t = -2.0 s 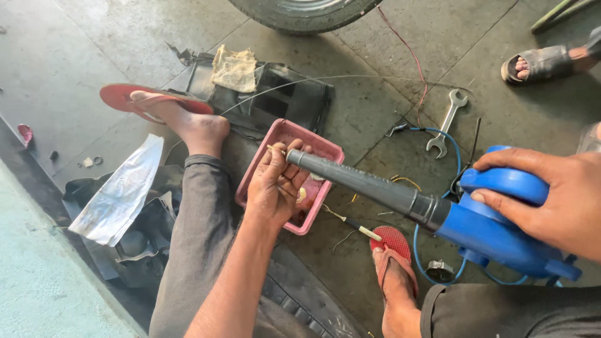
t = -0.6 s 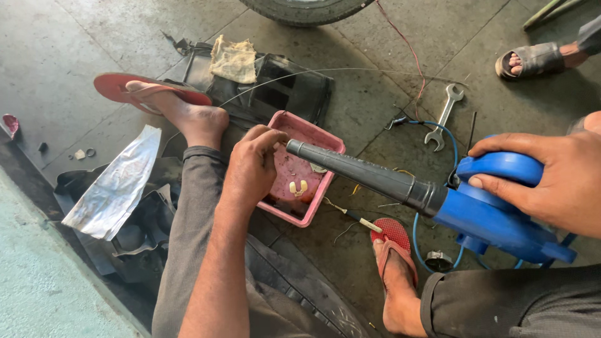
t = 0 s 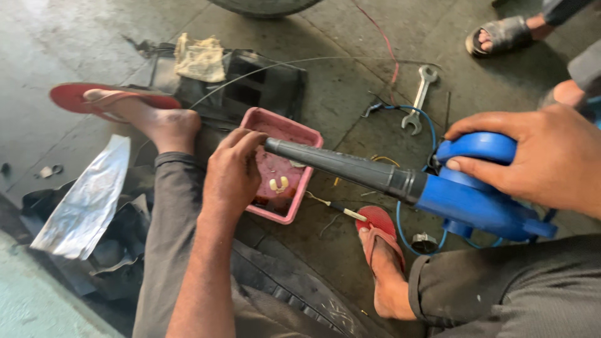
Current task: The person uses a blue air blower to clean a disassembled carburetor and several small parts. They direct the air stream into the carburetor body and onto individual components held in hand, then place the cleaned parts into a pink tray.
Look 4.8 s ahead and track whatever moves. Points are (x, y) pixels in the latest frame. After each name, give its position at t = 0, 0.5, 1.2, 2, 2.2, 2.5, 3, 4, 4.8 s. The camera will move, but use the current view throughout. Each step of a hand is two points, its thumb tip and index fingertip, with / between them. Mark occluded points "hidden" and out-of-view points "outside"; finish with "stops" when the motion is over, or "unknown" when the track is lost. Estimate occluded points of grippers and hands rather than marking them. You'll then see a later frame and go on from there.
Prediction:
blue air blower: (453, 191) (477, 194) (494, 198) (518, 192) (518, 197) (534, 188) (566, 161) (530, 165) (450, 183)
short brass jet: hidden hidden (275, 133) (315, 145) (319, 140) hidden hidden hidden (384, 145)
left hand: (250, 152)/(265, 136) (274, 157)/(287, 139) (278, 136)/(285, 134) (310, 144)/(323, 130) (313, 147)/(325, 135) (326, 136)/(332, 132) (390, 141)/(391, 139) (325, 110)/(325, 107) (260, 132)/(264, 121)
right hand: (450, 165)/(455, 137) (472, 166)/(473, 140) (492, 170)/(489, 146) (514, 161)/(514, 139) (523, 172)/(515, 144) (552, 165)/(540, 134) (577, 140)/(576, 114) (541, 140)/(543, 113) (446, 156)/(460, 123)

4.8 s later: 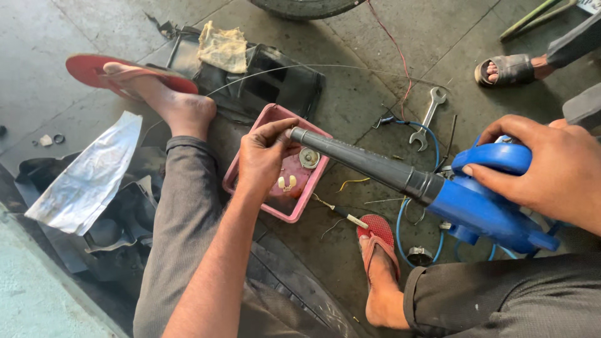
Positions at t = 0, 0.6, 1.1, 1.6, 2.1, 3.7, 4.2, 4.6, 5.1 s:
blue air blower: (470, 199) (475, 202) (478, 203) (477, 204) (474, 205) (547, 204) (536, 213) (520, 214) (493, 215)
thin brass jet tube: (287, 134) (285, 141) (309, 140) (304, 136) (300, 132) hidden hidden hidden (405, 173)
cream plastic carburetor float: (286, 183) (286, 183) (286, 183) (286, 183) (286, 183) (286, 183) (286, 183) (286, 183) (290, 169)
left hand: (291, 130)/(295, 120) (290, 136)/(293, 130) (296, 142)/(299, 137) (292, 133)/(298, 130) (282, 130)/(288, 127) (391, 162)/(390, 160) (403, 166)/(404, 164) (294, 174)/(291, 167) (292, 172)/(286, 167)
right hand: (469, 174)/(485, 146) (475, 175)/(492, 150) (480, 178)/(496, 156) (478, 176)/(495, 152) (477, 176)/(489, 152) (556, 187)/(566, 158) (555, 196)/(561, 171) unknown

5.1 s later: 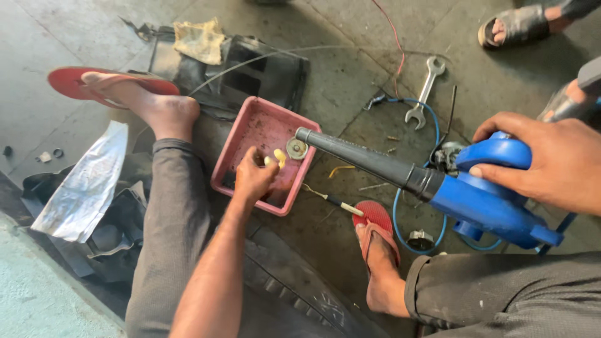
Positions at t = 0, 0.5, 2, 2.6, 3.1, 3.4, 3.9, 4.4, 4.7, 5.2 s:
blue air blower: (470, 194) (422, 207) (423, 214) (420, 219) (428, 213) (425, 216) (423, 218) (419, 220) (419, 220) (428, 216)
cream plastic carburetor float: (275, 160) (246, 152) (254, 159) (256, 153) (258, 150) (253, 151) stops
left hand: (273, 163)/(267, 158) (236, 147)/(240, 138) (242, 138)/(256, 141) (248, 140)/(256, 134) (247, 136)/(254, 135) (255, 141)/(251, 134) (236, 137)/(248, 138) (229, 131)/(245, 146) (230, 130)/(246, 147) (261, 140)/(263, 159)
right hand: (475, 173)/(480, 142) (422, 180)/(426, 150) (421, 189)/(427, 164) (423, 191)/(425, 167) (428, 186)/(432, 164) (429, 187)/(432, 165) (425, 188)/(428, 166) (420, 191)/(423, 167) (421, 190)/(424, 164) (430, 186)/(433, 161)

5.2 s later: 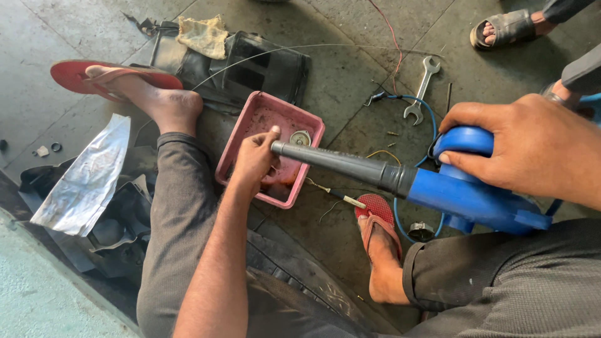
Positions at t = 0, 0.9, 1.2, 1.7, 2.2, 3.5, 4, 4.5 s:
blue air blower: (444, 190) (482, 184) (483, 183) (485, 185) (486, 180) (536, 161) (536, 154) (510, 161)
cream plastic carburetor float: (261, 139) (263, 130) (286, 137) (296, 143) (289, 140) hidden (379, 129) (379, 129)
left hand: (272, 126)/(274, 146) (275, 135)/(284, 119) (288, 142)/(303, 123) (294, 144)/(308, 123) (296, 147)/(306, 127) (375, 136)/(375, 128) (384, 129)/(380, 120) (274, 156)/(275, 148)
right hand: (446, 160)/(447, 137) (492, 159)/(490, 129) (493, 155)/(492, 131) (489, 158)/(492, 132) (488, 156)/(489, 132) (551, 137)/(557, 100) (549, 141)/(557, 106) unknown

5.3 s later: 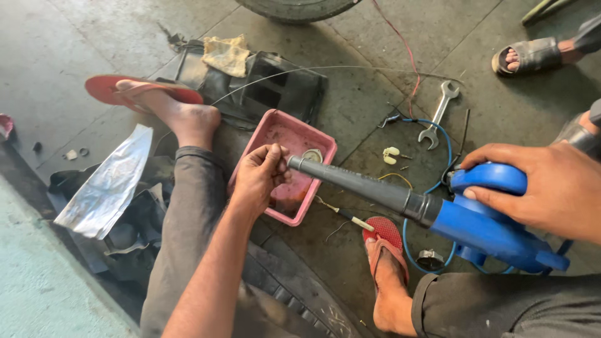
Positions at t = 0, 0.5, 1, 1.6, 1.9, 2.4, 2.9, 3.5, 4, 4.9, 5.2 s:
blue air blower: (468, 219) (455, 222) (458, 218) (464, 216) (464, 216) (466, 216) (465, 218) (465, 217) (466, 218) stops
small metal needle valve: (284, 156) (282, 156) (287, 153) (294, 150) (295, 149) (296, 148) (293, 148) (290, 148) hidden hidden (294, 147)
left hand: (275, 146)/(284, 153) (276, 149)/(279, 149) (282, 147)/(287, 156) (290, 151)/(292, 146) (289, 149)/(293, 161) (293, 151)/(295, 146) (289, 147)/(291, 142) (283, 145)/(289, 140) (282, 141)/(290, 155) (282, 140)/(290, 158) (289, 144)/(294, 148)
right hand: (464, 193)/(465, 167) (449, 194)/(455, 169) (455, 190)/(462, 167) (464, 189)/(469, 166) (465, 189)/(470, 166) (462, 189)/(470, 166) (461, 193)/(468, 169) (464, 190)/(469, 166) (467, 190)/(471, 166) stops

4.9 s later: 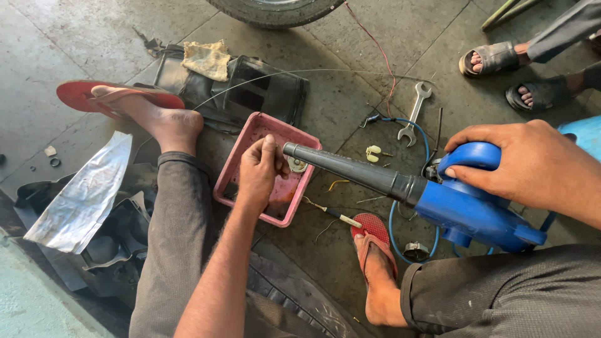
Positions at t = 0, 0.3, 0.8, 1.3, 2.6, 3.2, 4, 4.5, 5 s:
blue air blower: (453, 200) (453, 199) (453, 201) (454, 201) (477, 188) (483, 182) (478, 184) (478, 182) (426, 244)
small metal needle valve: hidden (283, 144) hidden hidden (273, 139) (335, 217) (357, 240) (351, 233) (346, 230)
left hand: (271, 138)/(279, 156) (278, 142)/(283, 145) (279, 141)/(286, 152) (283, 145)/(285, 154) (270, 142)/(277, 133) (322, 217)/(333, 209) (341, 245)/(348, 232) (343, 241)/(349, 224) (341, 241)/(335, 228)
right hand: (448, 174)/(453, 153) (451, 173)/(454, 152) (449, 175)/(453, 154) (452, 177)/(454, 153) (477, 164)/(478, 140) (486, 159)/(487, 137) (478, 159)/(482, 137) (481, 159)/(484, 136) (436, 232)/(428, 209)

